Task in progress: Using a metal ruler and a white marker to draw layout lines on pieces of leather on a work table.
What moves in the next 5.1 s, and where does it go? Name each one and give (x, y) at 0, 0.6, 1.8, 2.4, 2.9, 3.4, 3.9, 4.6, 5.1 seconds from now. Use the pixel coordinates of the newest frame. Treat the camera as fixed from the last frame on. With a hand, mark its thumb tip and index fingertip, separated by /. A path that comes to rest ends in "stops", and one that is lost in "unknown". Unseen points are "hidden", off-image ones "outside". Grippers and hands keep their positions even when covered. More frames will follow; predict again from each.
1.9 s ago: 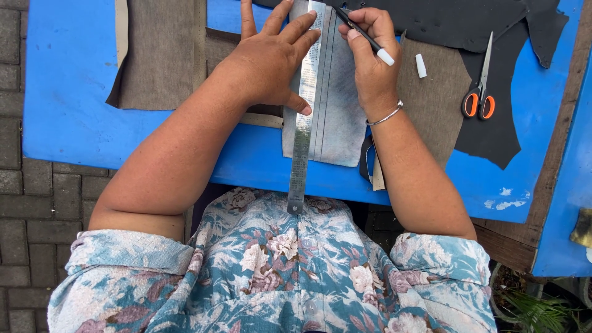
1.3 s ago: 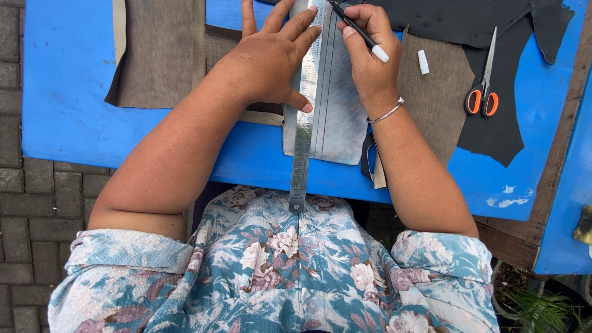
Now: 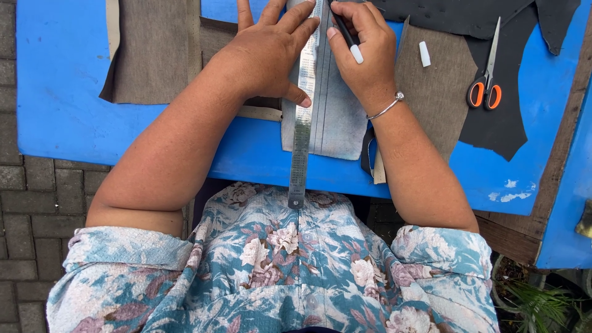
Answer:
black marker with white end: (346, 34) (335, 72) (372, 32) (347, 36) (346, 42) (348, 39) (347, 39) (344, 41) (385, 15)
left hand: (309, 103)/(317, 15) (306, 105)/(316, 15) (307, 102)/(315, 15) (303, 101)/(312, 9) (304, 100)/(313, 11) (304, 100)/(315, 10) (303, 96)/(317, 9) (350, 246)/(370, 223) (299, 93)/(309, 24)
right hand: (333, 28)/(332, 8) (324, 71)/(323, 60) (356, 16)/outside (334, 33)/outside (335, 36)/outside (335, 34)/outside (336, 34)/outside (333, 35)/outside (371, 2)/outside

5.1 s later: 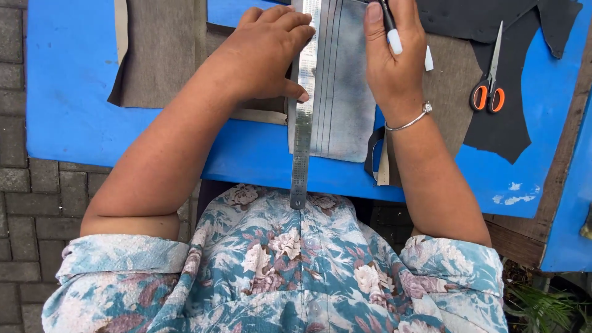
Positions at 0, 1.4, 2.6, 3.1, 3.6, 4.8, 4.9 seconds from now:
black marker with white end: (388, 20) (364, 24) (339, 92) (335, 163) (368, 118) (356, 33) (354, 34)
right hand: (375, 8)/outside (348, 14)/(342, 8) (325, 91)/(321, 81) (320, 161)/(317, 151) (348, 112)/(341, 103) (340, 22)/(337, 12) (339, 22)/(336, 13)

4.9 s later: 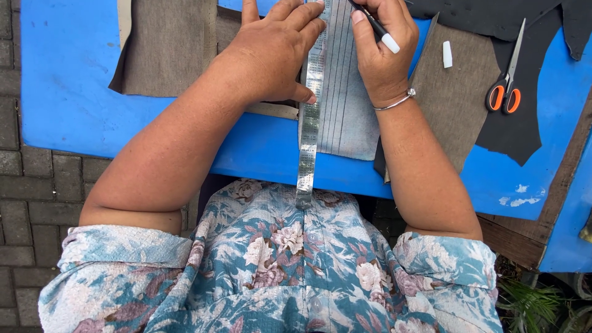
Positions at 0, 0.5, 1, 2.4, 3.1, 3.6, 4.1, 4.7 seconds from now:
black marker with white end: (376, 26) (371, 23) (359, 31) (345, 134) (390, 26) (388, 26) (377, 26) (366, 31)
left hand: (312, 98)/(325, 18) (312, 98)/(324, 17) (310, 99)/(325, 17) (309, 98)/(329, 14) (312, 97)/(325, 16) (307, 95)/(320, 13) stops
right hand: (360, 12)/(357, 2) (355, 10)/(357, 10) (343, 16)/(347, 20) (331, 133)/(328, 119) (370, 8)/(372, 1) (370, 6)/(371, 4) (361, 9)/(363, 1) (349, 16)/(352, 9)

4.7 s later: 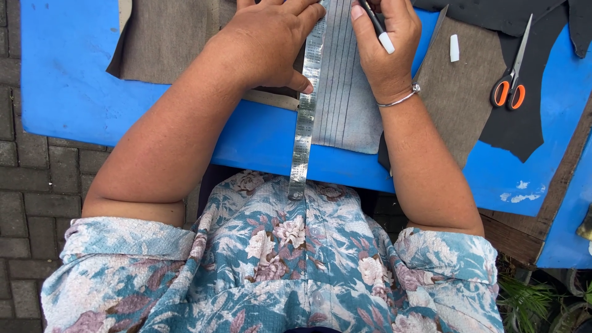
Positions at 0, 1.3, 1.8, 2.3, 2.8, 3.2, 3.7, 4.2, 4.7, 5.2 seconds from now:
black marker with white end: (375, 22) (361, 35) (345, 116) (367, 160) (384, 27) (367, 25) (361, 24) (360, 25) (353, 35) (335, 146)
right hand: (358, 7)/outside (344, 23)/(353, 27) (331, 114)/(329, 100) (347, 148)/(340, 140) (371, 18)/(368, 1) (357, 21)/(358, 2) (349, 19)/(351, 3) (348, 19)/(354, 10) (341, 36)/(344, 20) (326, 150)/(328, 138)

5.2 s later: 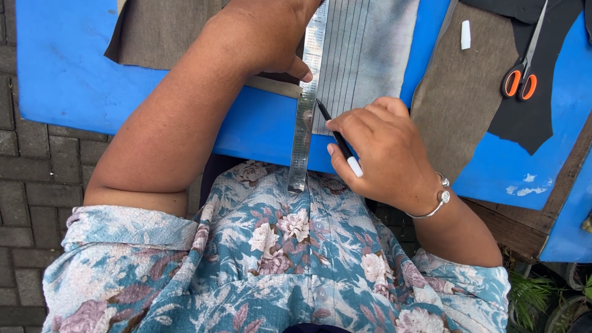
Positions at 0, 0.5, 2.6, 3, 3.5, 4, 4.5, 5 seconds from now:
metal ruler: (309, 76) (306, 75) (350, 88) (380, 70) (378, 68) (382, 69) (379, 71) (370, 62)
black marker with white end: (339, 139) (410, 32) (368, 199) (375, 150) (373, 145) (387, 143) (374, 143) outside
light grey leather piece with drawn lines: (357, 50) (357, 50) (384, 53) (374, 52) (370, 53) (378, 60) (394, 64) (394, 64)
left hand: (303, 80)/outside (301, 79)/outside (344, 19)/outside (349, 62)/outside (340, 48)/outside (364, 43)/outside (377, 57)/(398, 3) (373, 55)/(392, 7)
right hand: (330, 143)/(332, 130) (392, 28)/(399, 5) (349, 180)/(349, 194) (362, 152)/(361, 158) (361, 156)/(359, 156) (365, 158)/(367, 155) (366, 189)/(366, 159) outside

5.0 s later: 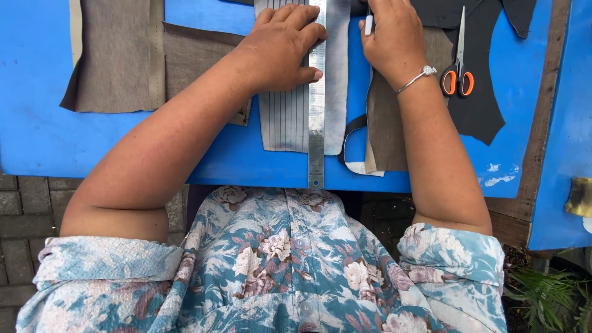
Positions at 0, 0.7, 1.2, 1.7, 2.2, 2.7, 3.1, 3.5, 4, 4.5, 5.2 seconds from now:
metal ruler: (317, 81) (321, 91) (316, 99) (318, 101) (329, 99) (329, 103) stops
black marker with white end: (369, 17) (349, 34) (369, 37) (405, 18) (394, 33) (394, 40) (394, 40) (383, 41) (380, 41) (370, 52) (360, 133)
left hand: (319, 75)/(326, 33) (324, 80)/(332, 34) (318, 97)/(326, 55) (320, 99)/(332, 45) (331, 98)/(338, 44) (332, 102)/(336, 43) (335, 103)/(337, 41) stops
right hand: (363, 21)/(365, 1) (342, 35)/(340, 6) (357, 29)/(354, 4) (406, 19)/(399, 0) (382, 25)/(379, 9) (374, 29)/(374, 27) (374, 30)/(376, 30) (368, 31)/(368, 23) (364, 31)/(366, 26) (355, 43)/(359, 35) (348, 131)/(348, 124)

